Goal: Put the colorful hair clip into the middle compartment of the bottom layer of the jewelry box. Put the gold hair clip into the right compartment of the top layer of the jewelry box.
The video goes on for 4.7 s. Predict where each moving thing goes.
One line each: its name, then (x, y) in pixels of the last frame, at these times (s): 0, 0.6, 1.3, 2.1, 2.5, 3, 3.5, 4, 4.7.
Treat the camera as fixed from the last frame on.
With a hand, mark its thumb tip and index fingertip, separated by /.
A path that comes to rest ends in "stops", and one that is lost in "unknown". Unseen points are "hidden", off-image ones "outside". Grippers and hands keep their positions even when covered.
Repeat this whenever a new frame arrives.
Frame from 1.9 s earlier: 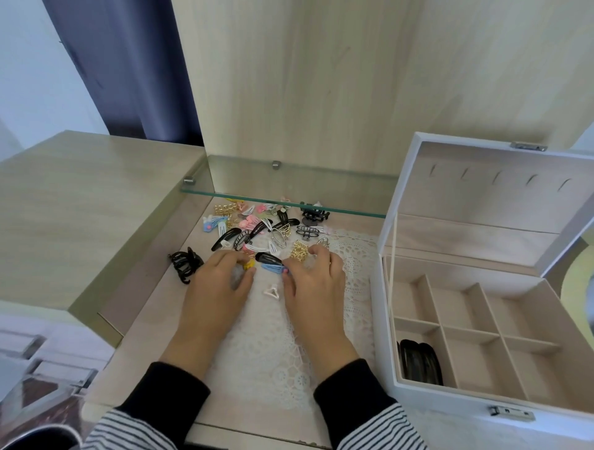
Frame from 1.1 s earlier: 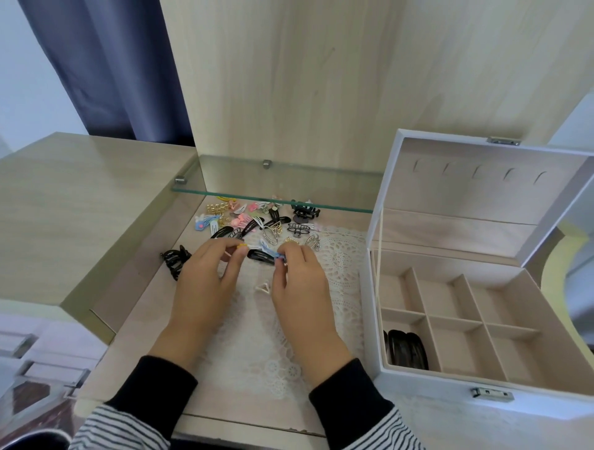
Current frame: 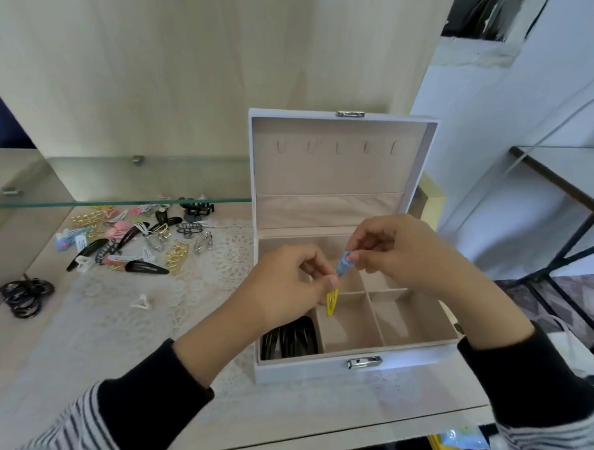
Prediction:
yellow flower snap clip: (331, 300) (333, 326) (330, 342) (328, 337) stops
blue flower snap clip: (344, 264) (342, 326) (342, 339) stops
large ornate gold claw clip: (176, 256) (176, 256) (176, 256) (176, 256) (176, 256) (176, 256) (176, 256) (177, 259) (177, 272)
left hand: (337, 276)/(335, 279) (340, 286)/(336, 281) (336, 292)/(337, 287) (307, 285)/(325, 294) (200, 251)/(214, 242) (114, 267)/(128, 249) (136, 270)/(138, 260) (140, 279)/(137, 266) (137, 281)/(137, 274)
right hand: (347, 257)/(350, 256) (335, 307)/(332, 304) (335, 302)/(341, 294) (332, 281)/(334, 281) (287, 241)/(274, 230) (160, 253)/(163, 220) (175, 270)/(174, 248) (174, 267)/(179, 255) (178, 270)/(179, 263)

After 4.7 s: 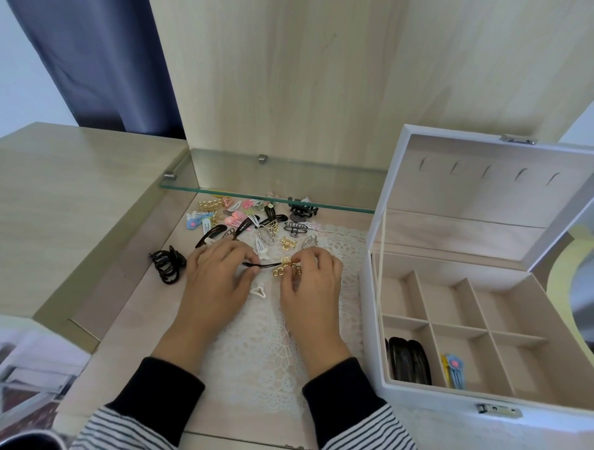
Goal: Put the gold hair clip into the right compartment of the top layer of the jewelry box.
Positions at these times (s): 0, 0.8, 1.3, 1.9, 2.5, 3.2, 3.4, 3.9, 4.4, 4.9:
black snap clip: (261, 264) (276, 237) (415, 265) (414, 330) (414, 347) (398, 354) (397, 354) (401, 356) hidden hidden
large ornate gold claw clip: (286, 268) (309, 242) (467, 238) (448, 273) (445, 287) (439, 314) stops
left hand: (253, 270)/(256, 264) (275, 238)/(273, 227) (405, 261)/(415, 248) (419, 324)/(430, 320) (403, 325)/(403, 320) (407, 335)/(393, 318) (408, 334)/(392, 318) (397, 328)/(387, 326) (408, 293)/(412, 290) (250, 261)/(256, 247)
right hand: (290, 267)/(292, 260) (313, 238)/(313, 229) (478, 223)/(476, 224) (450, 262)/(454, 265) (444, 277)/(447, 276) (436, 300)/(429, 298) (436, 304)/(426, 302) (441, 304)/(425, 300) (433, 274)/(424, 275) (345, 241)/(348, 216)

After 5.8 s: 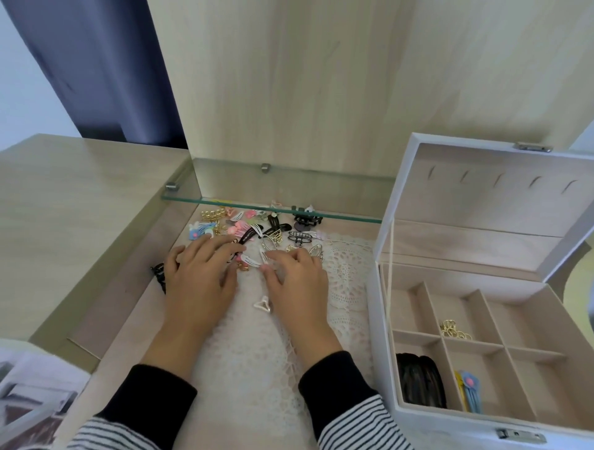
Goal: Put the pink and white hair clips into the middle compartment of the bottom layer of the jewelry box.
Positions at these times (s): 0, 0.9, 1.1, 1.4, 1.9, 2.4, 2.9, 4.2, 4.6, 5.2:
pink and white snap clip: (247, 260) (257, 268) (251, 273) (249, 259) (350, 214) (496, 341) (493, 387) (488, 396) stops
white snap clip: (265, 257) (273, 260) (272, 257) (272, 252) (385, 234) (508, 322) (513, 384) (501, 399) stops
small square gold claw clip: (243, 267) (243, 267) (243, 267) (253, 274) stops
left hand: (232, 265)/(240, 252) (249, 275)/(252, 267) (251, 275)/(250, 271) (249, 261)/(248, 258) (344, 208)/(344, 207) (501, 327)/(495, 324) (485, 352)/(489, 358) (492, 359)/(493, 358) (497, 358)/(500, 356) (455, 293)/(465, 289)
right hand: (261, 262)/(265, 251) (279, 268)/(278, 256) (280, 267)/(277, 254) (276, 261)/(269, 243) (390, 226)/(374, 214) (503, 317)/(500, 311) (507, 365)/(501, 358) (485, 354)/(484, 334) (488, 357)/(483, 335) (461, 303)/(460, 297)

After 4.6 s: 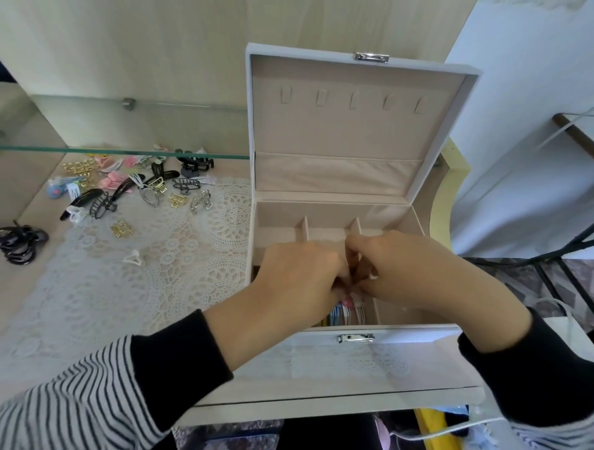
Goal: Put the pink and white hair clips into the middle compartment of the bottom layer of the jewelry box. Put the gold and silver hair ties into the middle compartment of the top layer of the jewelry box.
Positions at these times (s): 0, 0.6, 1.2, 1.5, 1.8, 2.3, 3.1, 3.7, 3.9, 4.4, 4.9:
small square gold claw clip: (121, 229) (121, 229) (121, 229) (121, 229) (122, 228) (119, 229) (347, 197) (367, 206) (378, 220) (377, 235) (375, 235)
white triangular claw clip: (134, 258) (134, 258) (134, 258) (134, 258) (123, 260) (101, 237) (360, 202) (391, 240) (381, 248) (375, 261) (379, 260)
left hand: (352, 277)/(359, 274) (295, 221)/(311, 216) (93, 204)/(115, 192) (94, 234)/(121, 217) (110, 236)/(127, 226) (107, 230)/(117, 229) (346, 190)/(346, 196) (379, 215)/(394, 212) (376, 221)/(392, 211) (378, 221)/(389, 223) (380, 222)/(378, 223)
right hand: (348, 277)/(346, 258) (313, 231)/(311, 225) (135, 212)/(137, 190) (132, 239)/(135, 226) (120, 245)/(129, 245) (103, 225)/(108, 229) (365, 202)/(370, 200) (393, 234)/(390, 236) (384, 242)/(380, 241) (377, 246)/(372, 248) (402, 235)/(382, 236)

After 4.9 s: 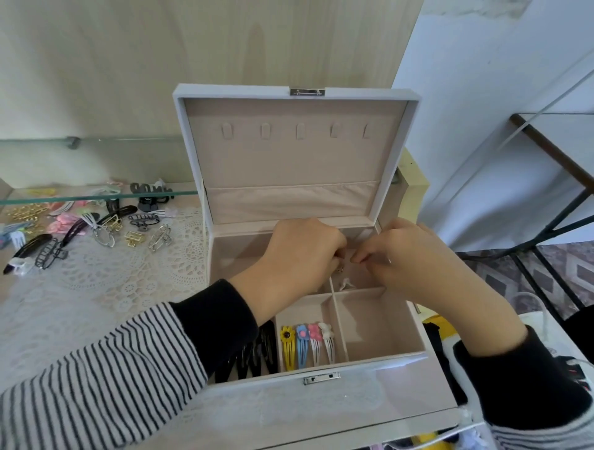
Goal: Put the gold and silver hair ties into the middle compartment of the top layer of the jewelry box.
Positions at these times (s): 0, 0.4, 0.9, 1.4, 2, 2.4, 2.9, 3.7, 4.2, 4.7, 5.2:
dark metal claw clip: (51, 253) (51, 253) (51, 253) (51, 253) (51, 253) (61, 263) (68, 277) (61, 276) (52, 203) (284, 245) (290, 261)
silver oval claw clip: (160, 238) (160, 238) (160, 238) (160, 238) (160, 238) (160, 238) (153, 246) (136, 260) (141, 233) (307, 257) (303, 271)
left hand: (343, 247)/(343, 246) (338, 259)/(346, 250) (273, 258)/(287, 239) (120, 262)/(121, 226) (56, 277)/(38, 249) (65, 279)/(59, 263) (75, 279)/(68, 267) (76, 275)/(77, 262) (49, 194)/(46, 182) (285, 234)/(288, 234) (288, 233)/(283, 235)
right hand: (366, 258)/(347, 260) (359, 262)/(348, 260) (321, 244)/(319, 233) (114, 254)/(121, 213) (131, 257)/(146, 219) (144, 261)/(158, 243) (150, 259)/(161, 244) (133, 260)/(132, 253) (124, 229)/(131, 223) (307, 251)/(300, 248) (299, 253)/(298, 250)

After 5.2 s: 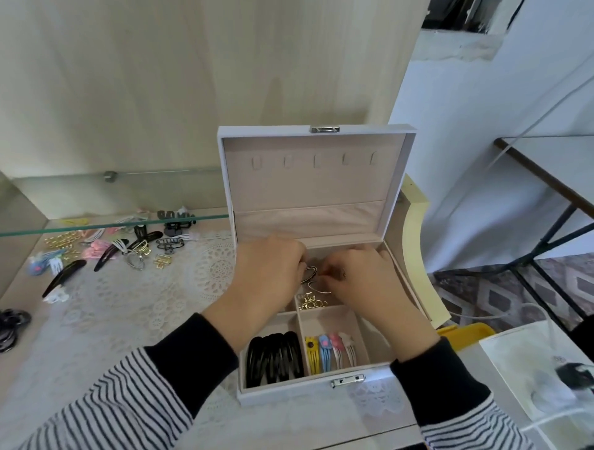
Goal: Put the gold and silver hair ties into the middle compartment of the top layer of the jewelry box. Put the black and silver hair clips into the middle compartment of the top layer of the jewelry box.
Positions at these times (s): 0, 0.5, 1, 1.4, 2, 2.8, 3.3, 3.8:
small white claw clip: (57, 295) (57, 295) (57, 295) (57, 295) hidden hidden (84, 307) (144, 249)
small gold claw clip: (162, 262) (162, 262) (162, 262) (162, 262) (162, 262) (163, 278) (160, 276) (183, 239)
left hand: (307, 250)/(301, 252) (311, 262)/(304, 257) (269, 277)/(289, 263) (175, 279)/(180, 252) (101, 312)/(81, 283) (90, 311)/(94, 289) (92, 307)/(87, 297) (143, 258)/(137, 253)
right hand: (317, 268)/(315, 266) (326, 262)/(318, 260) (301, 256)/(297, 240) (210, 252)/(215, 224) (138, 292)/(149, 257) (153, 290)/(160, 280) (154, 282)/(154, 274) (178, 254)/(169, 236)

